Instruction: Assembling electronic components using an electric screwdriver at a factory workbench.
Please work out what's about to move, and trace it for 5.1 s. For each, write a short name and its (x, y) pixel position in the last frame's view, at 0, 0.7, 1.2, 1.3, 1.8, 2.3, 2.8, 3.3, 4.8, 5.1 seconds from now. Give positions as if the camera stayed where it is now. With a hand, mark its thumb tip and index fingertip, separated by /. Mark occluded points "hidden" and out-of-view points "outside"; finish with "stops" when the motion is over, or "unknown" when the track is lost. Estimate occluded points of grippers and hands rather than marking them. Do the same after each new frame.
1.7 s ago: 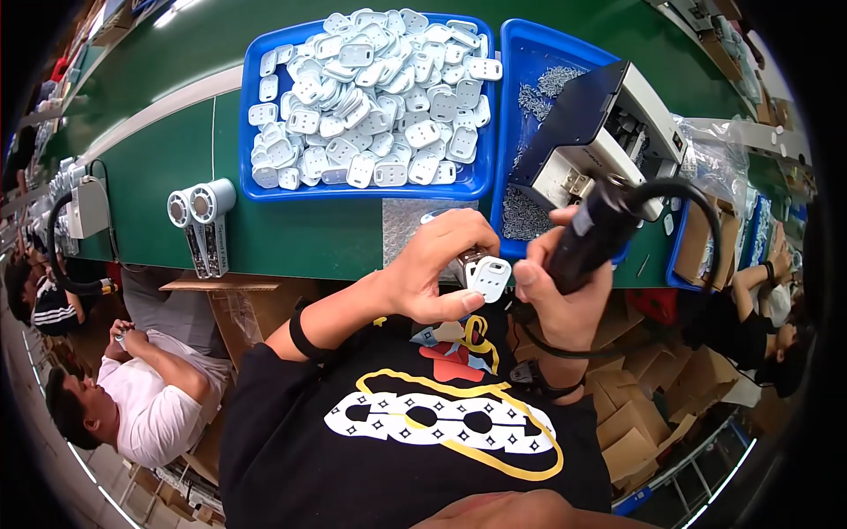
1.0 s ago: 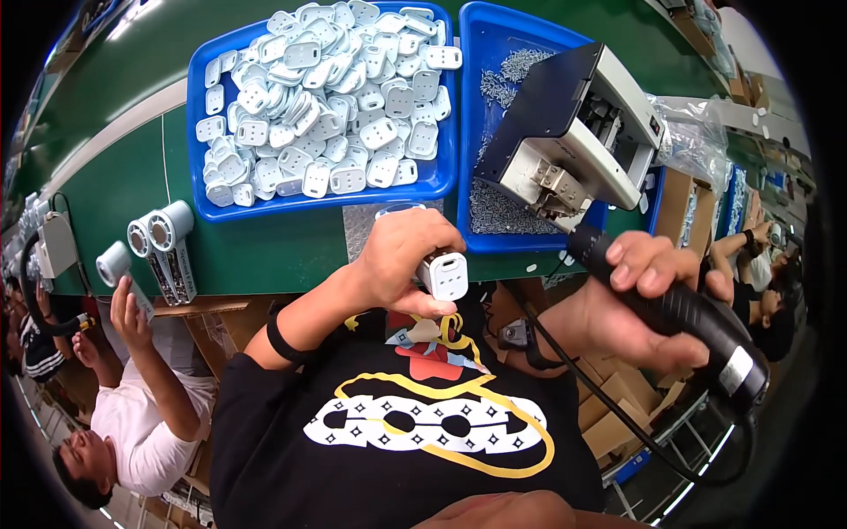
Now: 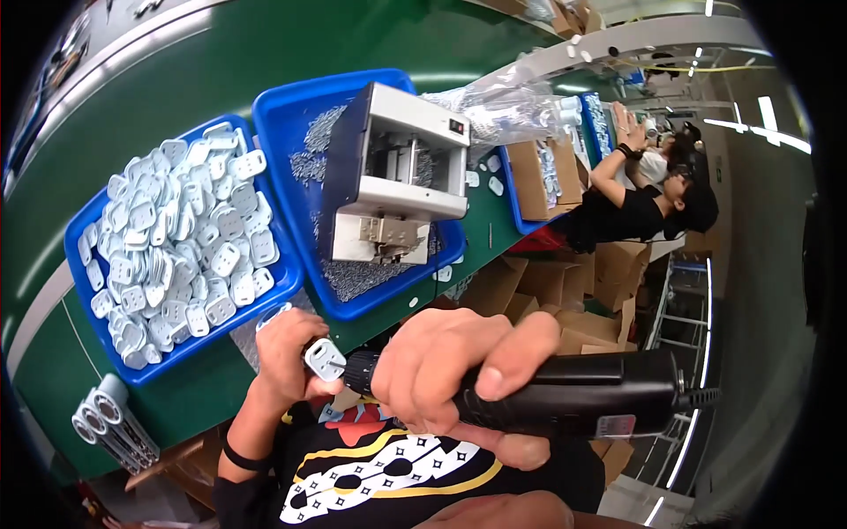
black electric screwdriver: (529, 393) (466, 411) (460, 395) (461, 390) (498, 361) (497, 393) (457, 403) (529, 387) (382, 251) (182, 221)
light blue handheld fan: (299, 339) (325, 327) (328, 333) (328, 333) (318, 335) (322, 333) (328, 333) (302, 338) (292, 15) (292, 15)
light blue plastic end cap: (326, 360) (354, 344) (356, 350) (356, 350) (346, 353) (351, 348) (353, 349) (336, 341) hidden hidden
left hand: (354, 393)/(323, 337) (375, 373)/(338, 322) (376, 379)/(340, 324) (377, 380)/(341, 325) (370, 381)/(334, 327) (372, 384)/(335, 325) (375, 381)/(338, 328) (366, 376)/(330, 320) (349, 480)/(347, 477) (358, 457)/(354, 455)
right hand: (504, 467)/(503, 376) (530, 441)/(533, 413) (506, 434)/(514, 407) (509, 432)/(515, 402) (567, 427)/(543, 336) (578, 457)/(552, 378) (500, 475)/(516, 408) (559, 441)/(513, 381) (333, 299)/(345, 254) (194, 266)/(191, 198)

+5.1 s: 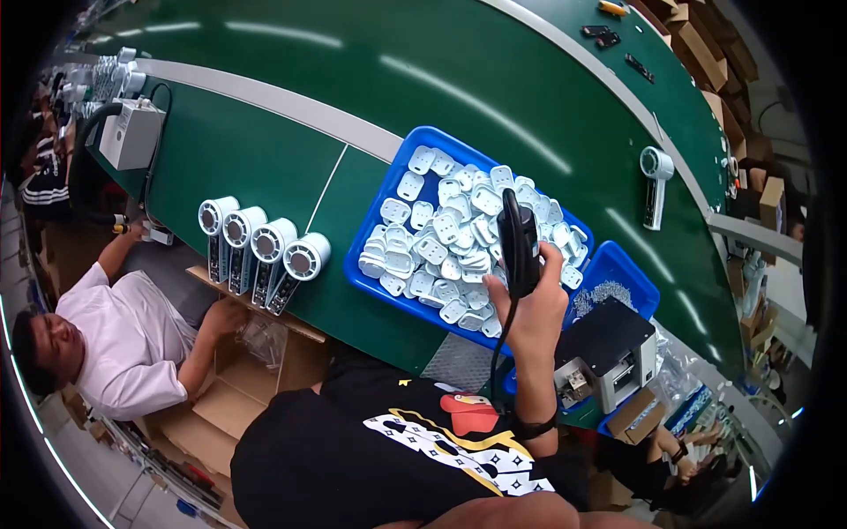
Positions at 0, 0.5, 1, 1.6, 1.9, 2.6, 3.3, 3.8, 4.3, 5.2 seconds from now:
black electric screwdriver: (520, 251) (501, 174) (519, 271) (562, 421) (541, 402) (574, 491) (566, 478) (591, 469) (583, 471) (532, 258)
light blue handheld fan: (296, 270) (296, 270) (299, 283) (493, 432) (510, 411) (509, 390) (508, 388) (511, 389) (504, 388) (493, 127)
light blue plastic end cap: hidden hidden hidden (512, 436) (504, 412) (509, 407) (512, 411) (518, 410) (516, 414) hidden
left hand: (357, 422)/(352, 416) (344, 353)/(339, 343) (302, 281)/(281, 272) (480, 422)/(506, 355) (500, 436)/(529, 398) (504, 430)/(523, 394) (508, 438)/(530, 396) (513, 434)/(531, 397) (510, 438)/(529, 399) (496, 119)/(503, 84)
right hand: (496, 280)/(541, 251) (514, 204)/(534, 170) (484, 292)/(524, 246) (517, 447)/(544, 383) (495, 412)/(543, 379) (577, 517)/(619, 494) outside/(609, 493) (594, 507)/(624, 468) (584, 520)/(615, 477) (503, 285)/(541, 274)

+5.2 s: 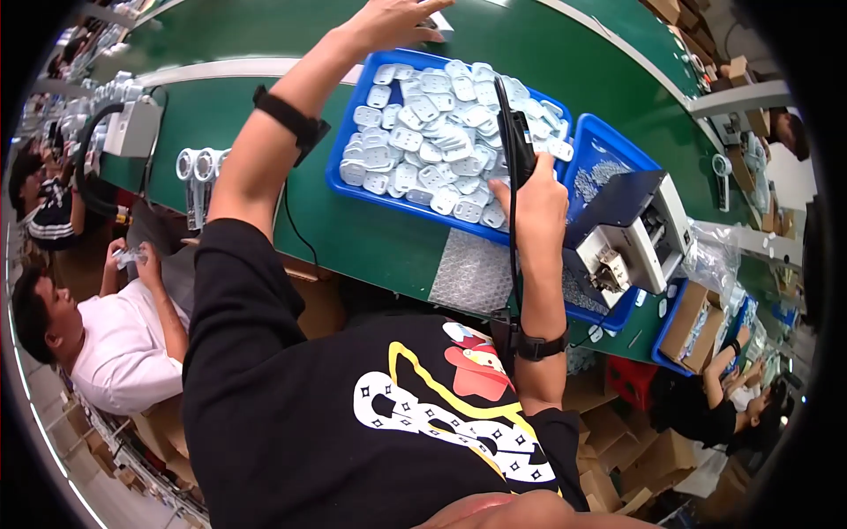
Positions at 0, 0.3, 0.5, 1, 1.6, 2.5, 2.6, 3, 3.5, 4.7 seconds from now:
black electric screwdriver: (519, 148) (548, 159) (572, 215) (603, 340) (681, 328) (625, 366) (625, 368) (666, 320) (643, 358) (493, 191)
light blue handheld fan: (434, 21) (680, 157) stops
light blue handheld fan: (260, 186) (260, 186) (270, 198) (491, 296) (516, 289) (517, 289) (516, 287) (520, 290) (522, 287) (520, 53)
light blue plastic end cap: hidden hidden (521, 226) (533, 335) (530, 318) (538, 323) (536, 321) (542, 322) (543, 323) hidden
left hand: (443, 30)/(439, 1) (277, 189)/(250, 169) (282, 229)/(256, 211) (494, 331)/(516, 290) (532, 349)/(537, 302) (532, 359)/(540, 303) (532, 359)/(542, 302) (539, 358)/(545, 304) (539, 359)/(544, 305) (430, 42)/outside
right hand: (498, 183)/(534, 164) (515, 185)/(545, 163) (527, 213)/(548, 190) (540, 335)/(575, 295) (682, 318)/(704, 307) (638, 430)/(683, 371) (638, 433)/(683, 375) (681, 307)/(699, 289) (670, 415)/(698, 357) (489, 215)/(517, 190)

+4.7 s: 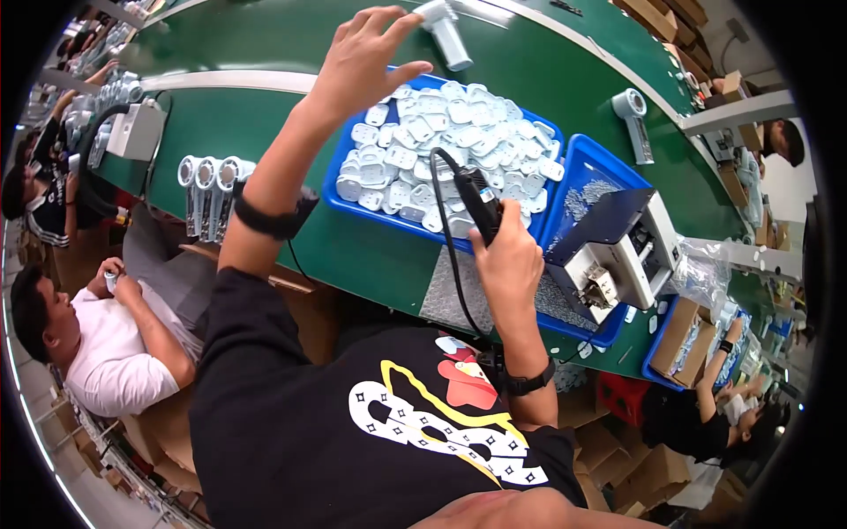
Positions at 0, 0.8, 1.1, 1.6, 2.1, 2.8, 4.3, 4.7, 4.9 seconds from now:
black electric screwdriver: (482, 209) (566, 290) (553, 317) (659, 332) (622, 354) (651, 327) (639, 329) (497, 203) (507, 203)
light blue handheld fan: (233, 189) (412, 279) (486, 303) (499, 300) (502, 300) (500, 299) (473, 163) (465, 42) (465, 42)
light blue plastic end cap: hidden (493, 332) (505, 330) (515, 328) (526, 332) (524, 327) hidden hidden hidden
left hand: (423, 64)/(410, 20) (421, 309)/(427, 245) (508, 362)/(521, 311) (518, 362)/(524, 311) (526, 364)/(531, 312) (525, 364)/(530, 312) (524, 221)/(534, 170) (434, 75)/(423, 35) (277, 187)/(250, 157)
right hand: (478, 233)/(505, 208) (492, 323)/(521, 263) (506, 323)/(544, 298) (668, 324)/(680, 305) (634, 407)/(670, 346) (662, 321)/(670, 302) (610, 303)/(633, 276) (488, 230)/(520, 209) (492, 232)/(522, 210)

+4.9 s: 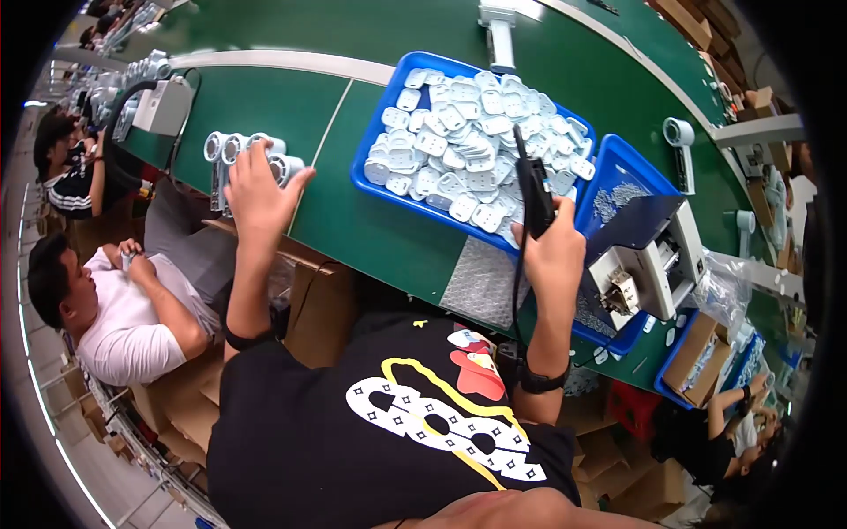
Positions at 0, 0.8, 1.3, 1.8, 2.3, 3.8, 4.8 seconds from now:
black electric screwdriver: (535, 198) (584, 328) (688, 329) (643, 375) (639, 380) (663, 370) (559, 247)
light blue handheld fan: (278, 179) (500, 289) (515, 297) (516, 301) (517, 302) (513, 299) (282, 208)
light blue plastic end cap: hidden (521, 324) (533, 323) (542, 329) (541, 328) (548, 319) hidden
left hand: (305, 165)/(278, 135) (516, 336)/(537, 290) (531, 355)/(546, 308) (537, 358)/(550, 309) (536, 358)/(548, 308) (541, 351)/(554, 304) (294, 238)/(257, 213)
right hand: (517, 226)/(550, 206) (531, 325)/(571, 300) (681, 317)/(704, 314) (654, 428)/(698, 381) (656, 416)/(694, 384) (682, 385)/(706, 344) (515, 251)/(548, 222)

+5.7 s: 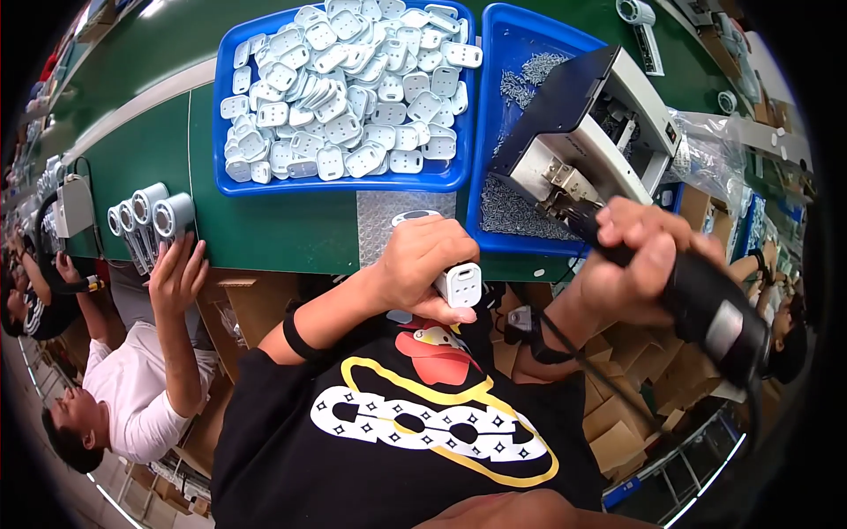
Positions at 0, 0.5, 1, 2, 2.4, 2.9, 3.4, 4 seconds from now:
black electric screwdriver: (668, 280) (582, 380) (604, 386) (580, 363) (653, 328) (600, 392) (589, 393) (338, 162)
light blue handheld fan: (437, 251) (441, 252) (444, 252) (450, 252) (452, 249) (447, 249) (445, 251) outside
light blue plastic end cap: (463, 284) (475, 284) (481, 285) (491, 287) (489, 282) (484, 283) (487, 286) hidden
right hand: (666, 262)/(703, 241) (596, 475)/(666, 412) (631, 474)/(716, 380) (586, 444)/(666, 381) (677, 312)/(716, 294) (625, 449)/(685, 390) (595, 457)/(657, 408) (377, 166)/(346, 121)

